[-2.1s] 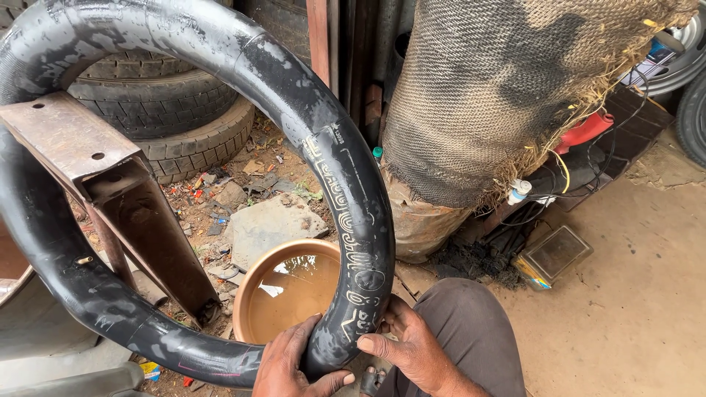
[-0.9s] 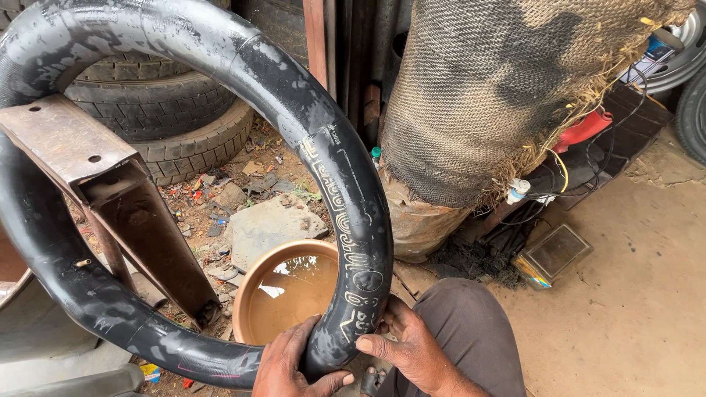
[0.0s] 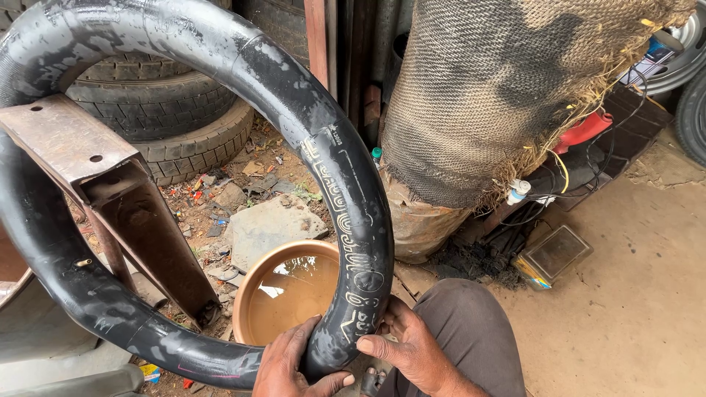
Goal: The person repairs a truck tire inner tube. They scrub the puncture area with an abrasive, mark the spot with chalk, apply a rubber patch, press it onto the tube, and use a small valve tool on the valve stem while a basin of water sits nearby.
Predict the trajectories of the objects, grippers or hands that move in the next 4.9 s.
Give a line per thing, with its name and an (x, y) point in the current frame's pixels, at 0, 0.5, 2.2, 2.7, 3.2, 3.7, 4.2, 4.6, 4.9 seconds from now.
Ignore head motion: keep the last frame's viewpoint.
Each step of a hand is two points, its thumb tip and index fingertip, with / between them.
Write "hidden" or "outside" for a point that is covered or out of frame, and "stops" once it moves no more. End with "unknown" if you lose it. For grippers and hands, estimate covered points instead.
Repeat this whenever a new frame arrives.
black rubber inner tube: (323, 141) (325, 140) (344, 136) (345, 134) (366, 117) (345, 129) (350, 126) (353, 117) (359, 121)
small metal valve tool: hidden hidden hidden hidden hidden (298, 338) (302, 344) (142, 301) (98, 262)
left hand: (350, 384)/(316, 314) (349, 384)/(316, 313) (359, 374)/(324, 306) (361, 374)/(324, 306) (331, 337)/(321, 301) (290, 321)/(310, 325) (286, 317)/(312, 320) (119, 282)/(147, 271) (92, 261)/(107, 248)

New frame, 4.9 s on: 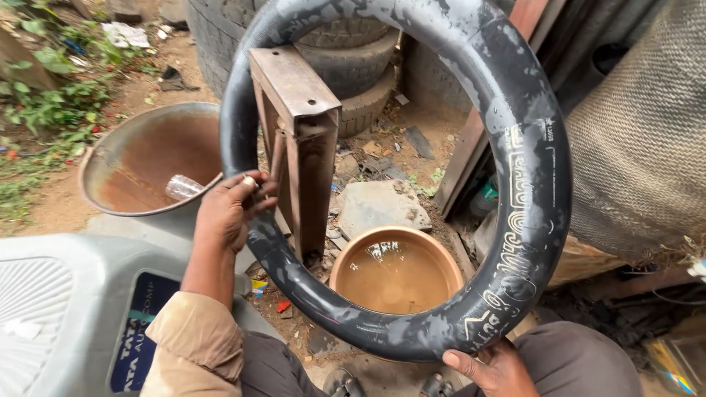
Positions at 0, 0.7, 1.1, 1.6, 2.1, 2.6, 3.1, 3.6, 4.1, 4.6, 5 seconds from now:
black rubber inner tube: (527, 132) (545, 136) (542, 134) (523, 141) (494, 149) (498, 150) (493, 149) stops
left hand: (251, 181)/(260, 175) (261, 177)/(259, 167) (260, 176)/(263, 167) (257, 182)/(262, 167) (252, 201)/(262, 185) (249, 197)/(258, 180) stops
right hand: (451, 353)/(461, 317) (456, 360)/(463, 325) (456, 359)/(467, 326) (444, 361)/(443, 333) (434, 368)/(439, 331) stops

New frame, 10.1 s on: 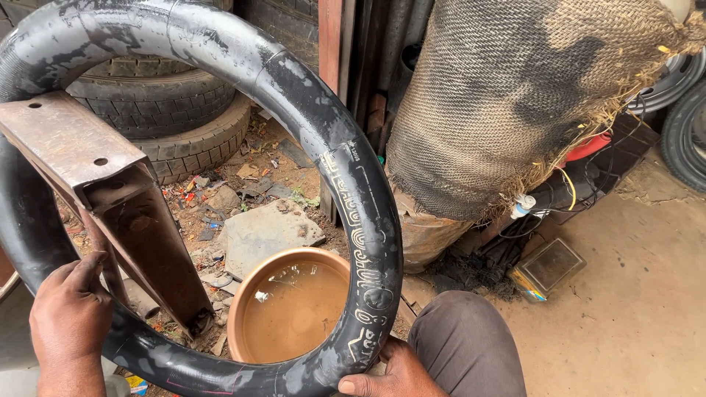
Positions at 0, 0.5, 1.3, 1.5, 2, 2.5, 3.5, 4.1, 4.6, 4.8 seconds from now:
right hand: (345, 378)/(348, 341) (346, 375)/(344, 341) (345, 375)/(343, 339) (344, 375)/(345, 343) (343, 376)/(343, 340) (343, 375)/(344, 341) (341, 375)/(343, 323) stops

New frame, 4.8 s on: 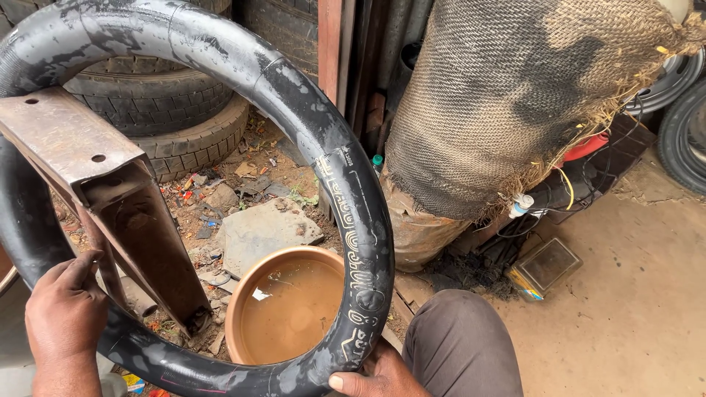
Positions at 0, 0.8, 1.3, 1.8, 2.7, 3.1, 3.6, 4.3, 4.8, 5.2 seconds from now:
right hand: (338, 374)/(340, 321) (339, 375)/(341, 323) (339, 375)/(342, 325) (339, 376)/(341, 325) (336, 379)/(341, 334) stops

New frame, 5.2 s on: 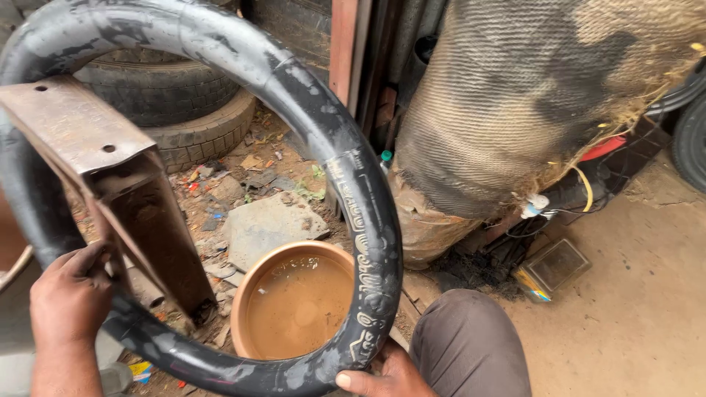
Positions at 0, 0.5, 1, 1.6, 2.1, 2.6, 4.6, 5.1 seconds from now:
black rubber inner tube: (345, 163) (380, 145) (381, 137) (451, 117) (398, 216) (338, 328) (337, 154) hidden
left hand: (96, 258)/(104, 247) (106, 260)/(98, 260) (112, 262)/(105, 266) (99, 310)/(98, 304) (105, 302)/(92, 299) (57, 266)/(96, 278) (222, 285)/(208, 285) (207, 298)/(195, 300)
right hand: (346, 373)/(349, 326) (364, 363)/(366, 326) (364, 359)/(365, 322) (448, 263)/(445, 256) unknown

